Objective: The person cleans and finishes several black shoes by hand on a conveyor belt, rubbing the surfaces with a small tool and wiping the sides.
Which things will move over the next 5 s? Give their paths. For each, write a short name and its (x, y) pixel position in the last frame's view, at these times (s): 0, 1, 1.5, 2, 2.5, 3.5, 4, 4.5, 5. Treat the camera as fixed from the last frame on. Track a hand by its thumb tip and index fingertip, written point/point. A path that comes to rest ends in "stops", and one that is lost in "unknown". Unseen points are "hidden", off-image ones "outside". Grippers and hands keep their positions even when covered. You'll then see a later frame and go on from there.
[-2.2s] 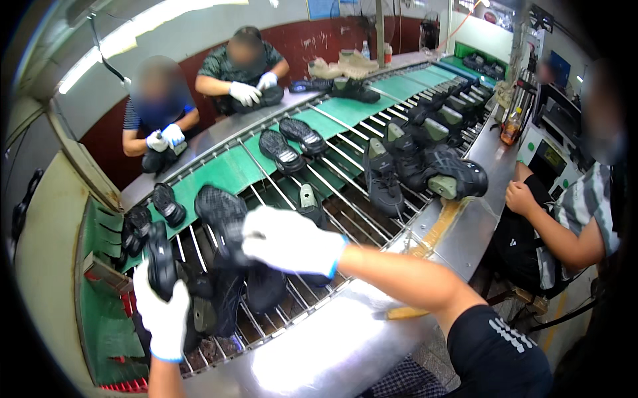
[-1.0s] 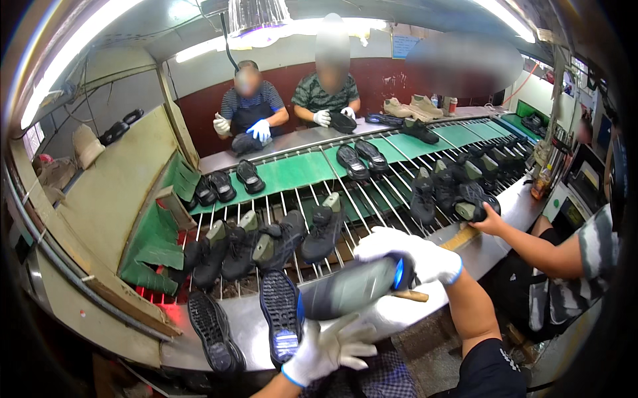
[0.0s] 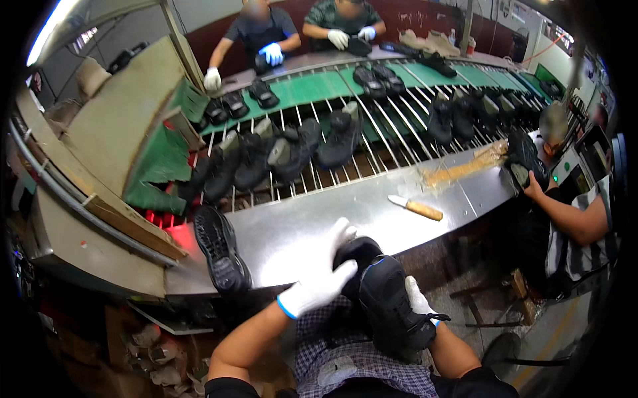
black sole with blue heel insert: (356, 263) (398, 272) (322, 286) (310, 294) (319, 287) (335, 279) (382, 294) (356, 292) (363, 294)
black shoe upper on last: (393, 306) (398, 320) (326, 331) (328, 339) (330, 330) (334, 324) (404, 323) (379, 322) (384, 323)
left hand: (350, 260)/(347, 227) (379, 319)/(381, 272) (303, 294)/(287, 271) (300, 302)/(289, 275) (301, 292)/(294, 270) (313, 270)/(323, 265) (364, 336)/(359, 303) (382, 268)/(381, 256) (372, 312)/(366, 279)
right hand: (405, 277)/(376, 279) (405, 303)/(387, 304) (356, 334)/(354, 310) (336, 308)/(320, 282) (352, 307)/(342, 275) (351, 330)/(345, 291) (432, 260)/(425, 234) (392, 298)/(391, 254) (404, 296)/(395, 258)

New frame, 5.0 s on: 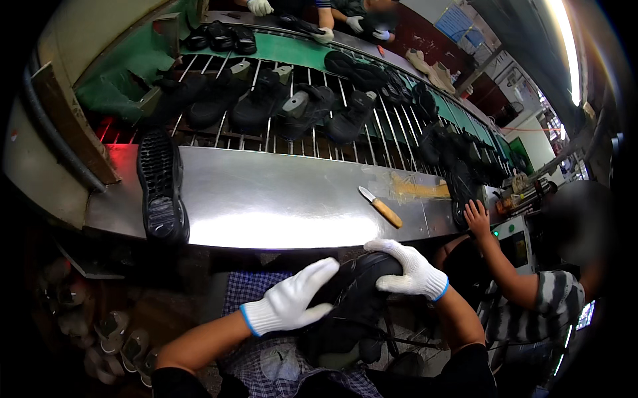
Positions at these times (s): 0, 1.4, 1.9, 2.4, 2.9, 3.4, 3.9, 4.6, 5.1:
black sole with blue heel insert: (344, 279) (329, 298) (328, 312) (317, 317) (316, 310) (324, 305) (409, 181) (413, 204) (252, 191)
black shoe upper on last: (353, 313) (304, 307) (318, 292) (308, 276) (309, 279) (310, 282) (368, 205) (365, 211) (247, 225)
left hand: (334, 299)/(340, 263) (328, 252)/(332, 267) (323, 251)/(325, 262) (319, 338)/(307, 306) (319, 332)/(298, 298) (297, 312)/(295, 245) (364, 247)/(360, 181) (361, 256)/(387, 214) (225, 251)/(199, 237)
right hand: (375, 288)/(369, 249) (353, 309)/(362, 264) (325, 344)/(340, 336) (318, 346)/(322, 302) (321, 337)/(328, 289) (313, 329)/(309, 294) (428, 202)/(415, 168) (395, 188)/(379, 180) (368, 207)/(364, 203)

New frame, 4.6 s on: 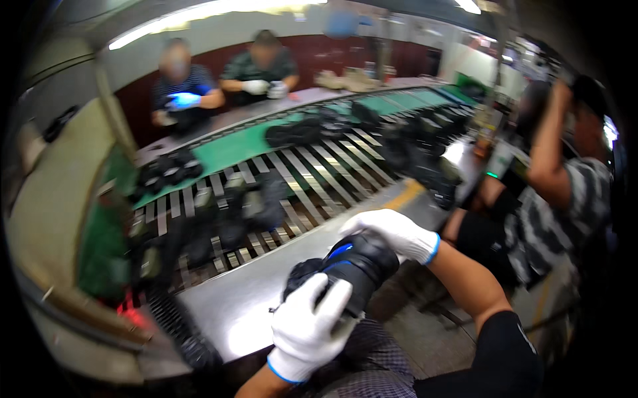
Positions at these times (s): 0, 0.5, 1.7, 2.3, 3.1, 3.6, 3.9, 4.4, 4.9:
black sole with blue heel insert: (371, 251) (251, 302) (287, 268) (292, 268) (243, 284) (242, 219) (303, 227) (330, 289) (268, 284)
black shoe upper on last: (334, 281) (262, 328) (280, 310) (283, 307) (262, 301) (240, 260) (290, 261) (323, 316) (273, 312)
wooden-handled knife: hidden (360, 260) (303, 298) (302, 285) (336, 272) (357, 263) stops
left hand: (348, 316)/(340, 285) (257, 353)/(234, 352) (293, 308)/(254, 270) (294, 307)/(264, 265) (258, 322)/(225, 315) (239, 266)/(200, 247) (301, 292)/(261, 262) (370, 349)/(373, 330) (325, 337)/(330, 323)
right hand: (352, 243)/(339, 242) (350, 259)/(347, 256) (307, 301)/(308, 310) (314, 300)/(317, 293) (303, 284)/(285, 245) (257, 246)/(262, 223) (311, 245)/(317, 212) (376, 306)/(369, 286) (301, 300)/(306, 287)

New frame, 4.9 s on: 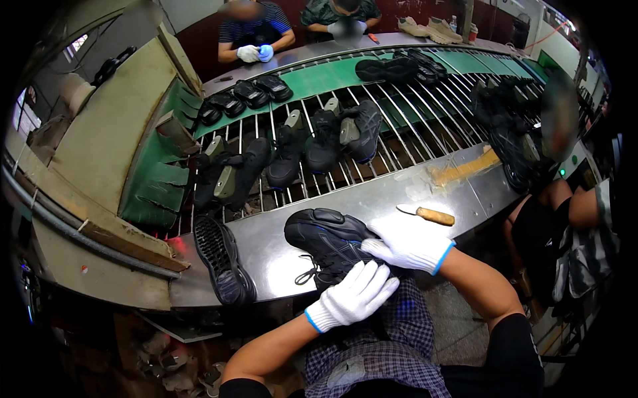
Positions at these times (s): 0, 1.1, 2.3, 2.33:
black sole with blue heel insert: (339, 222) (372, 221) (364, 264) (373, 278)
black shoe upper on last: (337, 254) (363, 254) (351, 296) (351, 309)
wooden-handled knife: (427, 214) (382, 271) (443, 196) (443, 196)
left hand: (383, 291)/(393, 278) (358, 263)/(358, 220) (322, 253)/(313, 235) (331, 256)/(323, 240)
right hand: (370, 246)/(376, 233) (385, 272)/(376, 276) (374, 276)/(377, 259) (372, 292)/(376, 270)

